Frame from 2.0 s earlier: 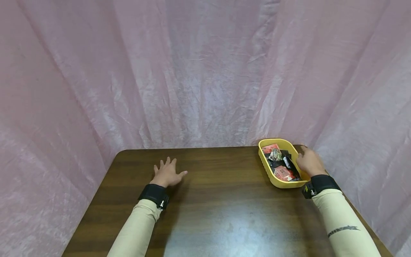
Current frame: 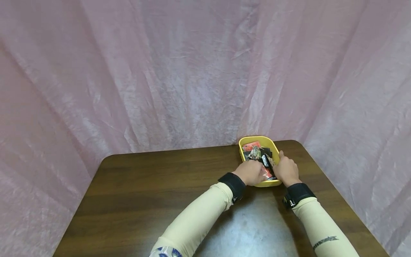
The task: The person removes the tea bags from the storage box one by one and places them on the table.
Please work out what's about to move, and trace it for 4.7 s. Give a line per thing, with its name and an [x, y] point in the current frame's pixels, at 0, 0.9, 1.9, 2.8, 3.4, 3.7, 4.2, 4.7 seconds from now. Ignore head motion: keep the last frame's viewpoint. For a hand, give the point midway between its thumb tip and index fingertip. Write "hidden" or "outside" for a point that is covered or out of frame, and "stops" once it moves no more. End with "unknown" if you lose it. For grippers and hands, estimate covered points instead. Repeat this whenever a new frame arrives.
red and black tea bag: [266, 173] hidden [198, 163] [138, 176] [133, 171] [134, 172] [130, 172] [130, 172]
left hand: [259, 175] [261, 170] [191, 166] [136, 180] [133, 174] [133, 172] [175, 164] [237, 165]

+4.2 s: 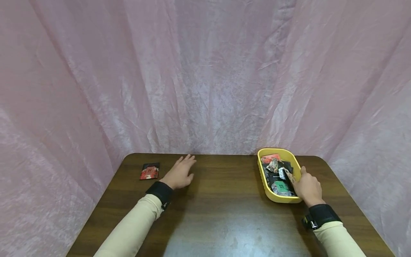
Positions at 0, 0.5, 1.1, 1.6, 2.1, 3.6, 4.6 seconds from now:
green-label tea bag: [281, 187] [281, 187] [283, 188] hidden hidden [189, 175] [177, 172]
left hand: [193, 167] [255, 175] [281, 188] [278, 190] [277, 183] [187, 176] [181, 172]

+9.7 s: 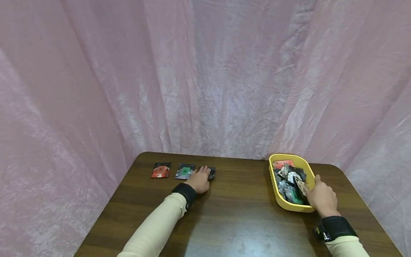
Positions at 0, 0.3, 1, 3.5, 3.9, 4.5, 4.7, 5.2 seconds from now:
left hand: [207, 174] [207, 174] [224, 174] [289, 198] [291, 197] [292, 189] [292, 189] [290, 194]

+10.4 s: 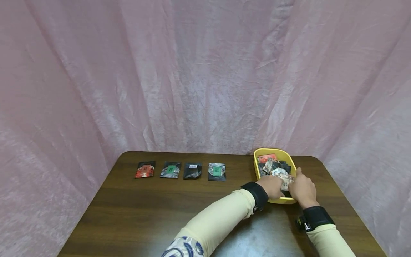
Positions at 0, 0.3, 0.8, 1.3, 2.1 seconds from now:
beige and black tea bag: [286, 182] [286, 182] [286, 180] [285, 179] [277, 176]

